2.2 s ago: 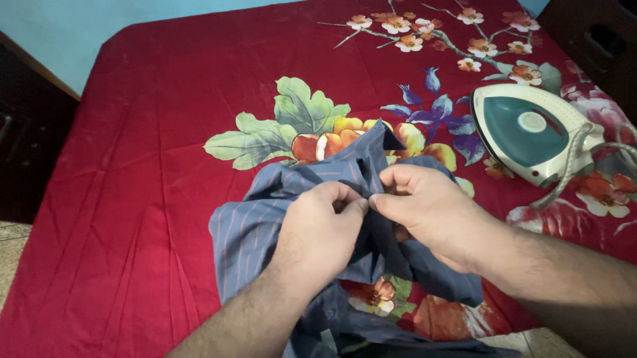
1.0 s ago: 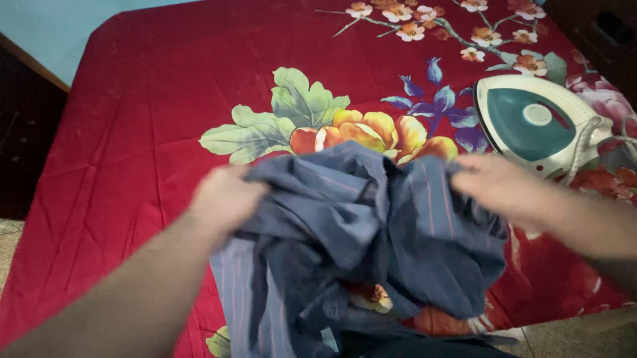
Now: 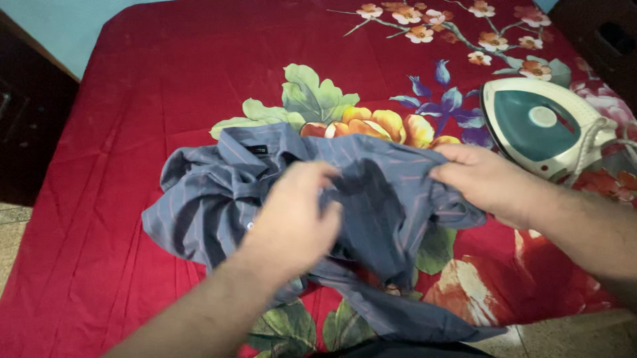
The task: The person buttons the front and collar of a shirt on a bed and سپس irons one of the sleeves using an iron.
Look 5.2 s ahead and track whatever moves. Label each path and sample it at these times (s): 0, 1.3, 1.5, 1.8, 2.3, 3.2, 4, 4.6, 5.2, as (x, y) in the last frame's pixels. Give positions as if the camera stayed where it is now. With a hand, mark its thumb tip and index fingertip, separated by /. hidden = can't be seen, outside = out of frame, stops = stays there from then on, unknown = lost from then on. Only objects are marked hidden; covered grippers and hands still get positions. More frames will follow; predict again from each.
blue striped shirt: (318, 214) (310, 207) (324, 217) (317, 215) (316, 217) (308, 218) (304, 216) (309, 202) (322, 225)
left hand: (334, 205)/(329, 172) (372, 220)/(372, 196) (353, 193)/(340, 159) (315, 160)/(288, 141) (303, 200)/(282, 172) (271, 126)/(252, 119) (270, 168)/(251, 154) (206, 127)/(181, 116) (359, 154)/(387, 107)
right hand: (431, 174)/(414, 177) (426, 200)/(405, 189) (444, 168)/(427, 157) (500, 124)/(475, 120) (441, 208)/(431, 209) (479, 117)/(460, 114) (443, 221)/(440, 203) (458, 167)/(443, 174) (408, 137)/(383, 140)

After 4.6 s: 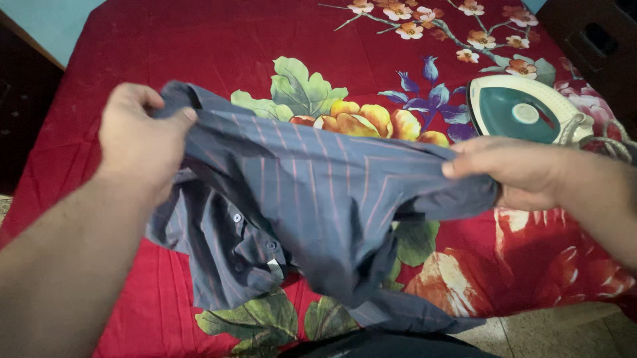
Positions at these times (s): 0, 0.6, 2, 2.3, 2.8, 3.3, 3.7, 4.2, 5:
blue striped shirt: (294, 194) (303, 214) (305, 212) (309, 211) (297, 208) (300, 213) (298, 213) (294, 216) (292, 217)
left hand: (194, 116)/(168, 104) (343, 146)/(372, 101) (316, 229)/(298, 191) (282, 232)/(289, 224) (288, 270)/(308, 241) (307, 251)/(296, 191) (301, 273)/(282, 190) (286, 259)/(283, 173) (304, 258)/(291, 197)
right hand: (442, 164)/(429, 171) (391, 131)/(368, 134) (467, 209)/(456, 195) (492, 196)/(477, 189) (485, 183)/(480, 159) (481, 257)/(477, 197) (484, 233)/(486, 196) (472, 223)/(486, 193) (533, 115)/(551, 97)

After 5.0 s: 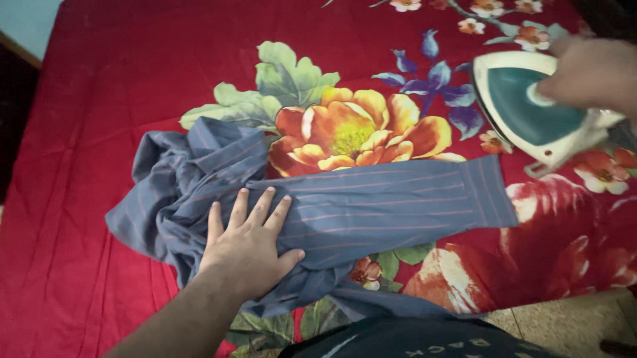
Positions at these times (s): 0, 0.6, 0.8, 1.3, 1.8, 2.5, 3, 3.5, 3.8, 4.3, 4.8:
blue striped shirt: (284, 217) (284, 217) (284, 217) (284, 217) (284, 217) (269, 226) (272, 230) (261, 221) (245, 219) (228, 224) (214, 206)
white and teal iron: (535, 104) (547, 140) (496, 195) (475, 179) (503, 182) (435, 196) (403, 201) (415, 202) (414, 199) (410, 198) (408, 199)
left hand: (300, 256)/(284, 194) (299, 258)/(282, 193) (300, 257)/(280, 193) (300, 258)/(274, 190) (287, 238)/(255, 179) (190, 225)/(167, 234) (199, 247)/(172, 269) (219, 264)/(199, 248) (109, 246)/(105, 210) (219, 281)/(181, 288) (138, 267)/(123, 251)
right hand: (541, 89)/(561, 68) (550, 134)/(544, 107) (493, 186)/(483, 168) (469, 158)/(479, 163) (500, 164)/(510, 153) (435, 187)/(419, 170) (407, 190)/(389, 176) (422, 195)/(402, 180) (419, 192)/(396, 176) (415, 187)/(395, 175) (414, 186)/(396, 175)

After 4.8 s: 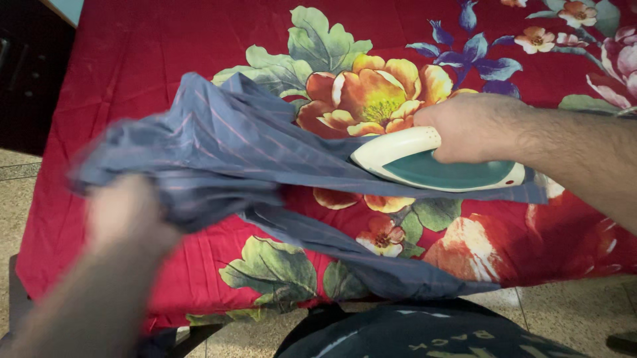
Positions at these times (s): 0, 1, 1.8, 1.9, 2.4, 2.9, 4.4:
blue striped shirt: (239, 159) (221, 186) (234, 183) (238, 180) stops
white and teal iron: (440, 162) (426, 172) (403, 173) (392, 174) (405, 171) (396, 171) (419, 192)
left hand: (166, 209)/(151, 193) (237, 202)/(239, 216) (247, 182)/(221, 133) (259, 194)/(255, 144) (187, 128)/(170, 133) (241, 172)/(233, 169) (267, 275)/(258, 173)
right hand: (445, 152)/(426, 141) (430, 162)/(415, 147) (408, 168)/(393, 154) (393, 168)/(377, 152) (412, 165)/(394, 153) (400, 167)/(385, 151) (440, 190)/(414, 178)

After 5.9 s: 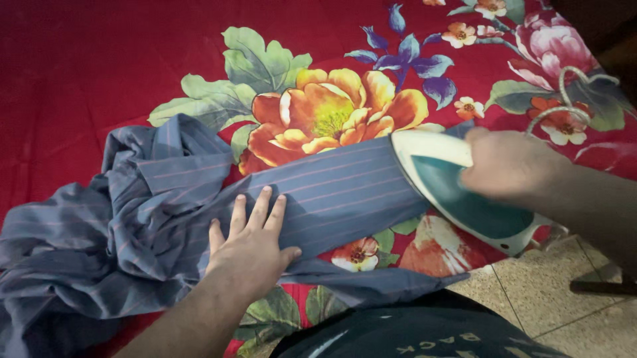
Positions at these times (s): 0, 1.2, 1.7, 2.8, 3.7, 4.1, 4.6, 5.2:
blue striped shirt: (199, 214) (199, 214) (199, 214) (199, 214) (199, 214) (206, 224) (216, 217) (224, 219)
white and teal iron: (470, 191) (477, 178) (480, 164) (385, 36) (356, 69) (355, 64) stops
left hand: (297, 254)/(278, 196) (298, 254)/(278, 194) (298, 257)/(278, 191) (285, 253)/(295, 201) (255, 219)/(259, 192) (175, 207)/(159, 190) (128, 157)/(120, 165) (299, 287)/(276, 251)
right hand: (470, 174)/(474, 156) (463, 146)/(482, 169) (473, 131)/(487, 154) (396, 27)/outside (362, 59)/(334, 41) (370, 182)/(343, 142) (473, 150)/(471, 144) (457, 160)/(449, 130)

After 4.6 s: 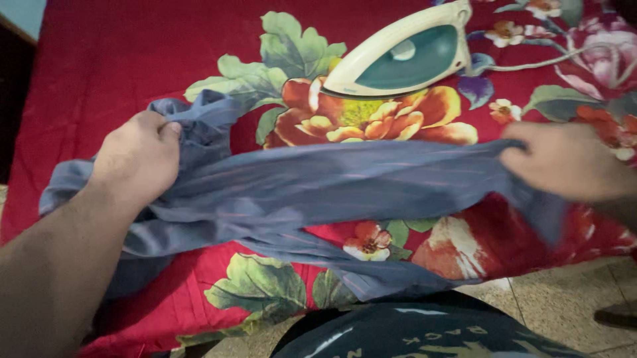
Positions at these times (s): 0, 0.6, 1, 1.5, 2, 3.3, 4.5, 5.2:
blue striped shirt: (244, 194) (253, 197) (270, 200) (293, 196) (287, 188) (310, 184) (318, 186) (319, 196)
left hand: (176, 124)/(166, 132) (324, 267)/(304, 230) (364, 264)/(364, 258) (294, 222)/(282, 206) (249, 200)/(237, 198) (244, 116)/(247, 120) (254, 170)/(254, 172) (271, 209)/(267, 214)
right hand: (513, 153)/(510, 147) (493, 163)/(487, 132) (568, 167)/(556, 149) (469, 162)/(462, 127) (499, 125)/(504, 111) (417, 149)/(399, 147) (447, 156)/(410, 161) (383, 281)/(390, 274)

